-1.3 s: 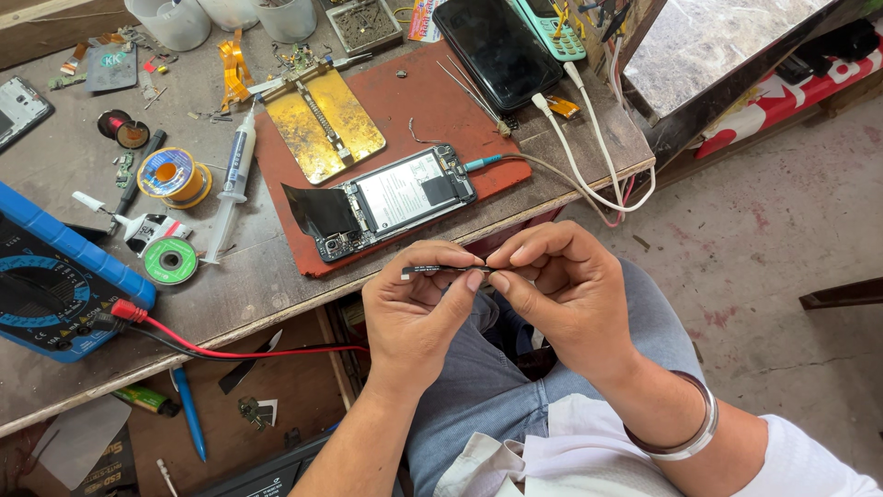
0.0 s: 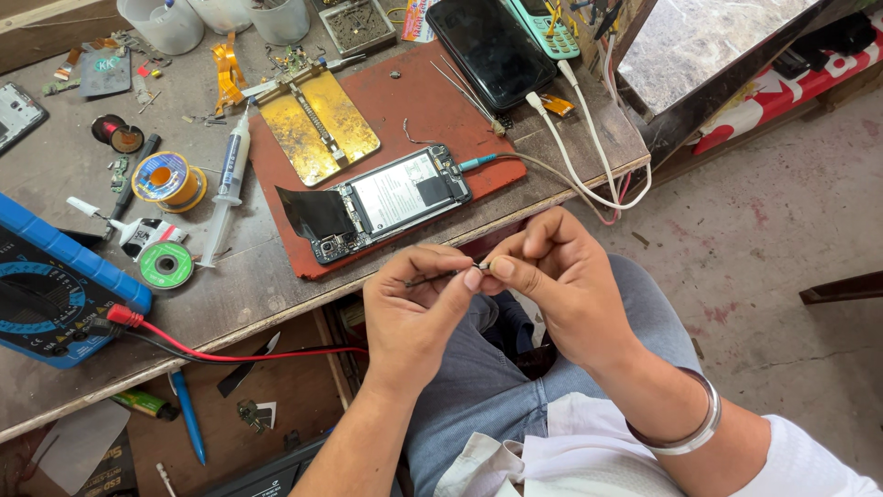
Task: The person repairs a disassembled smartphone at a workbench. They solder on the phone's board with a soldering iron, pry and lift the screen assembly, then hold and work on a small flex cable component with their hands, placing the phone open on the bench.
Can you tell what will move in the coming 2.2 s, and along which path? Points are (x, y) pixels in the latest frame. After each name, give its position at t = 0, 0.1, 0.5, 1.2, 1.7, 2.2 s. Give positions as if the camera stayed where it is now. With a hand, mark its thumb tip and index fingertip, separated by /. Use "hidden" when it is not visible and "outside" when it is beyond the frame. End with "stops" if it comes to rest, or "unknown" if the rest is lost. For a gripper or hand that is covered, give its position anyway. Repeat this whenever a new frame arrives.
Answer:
small black flex cable: (446, 275) (443, 271) (438, 268) (445, 270) (453, 277) (463, 282)
right hand: (509, 257)/(531, 250) (518, 248)/(523, 237) (535, 238)/(535, 218) (500, 270)/(518, 245) (508, 263)/(520, 238) (513, 271)/(526, 241)

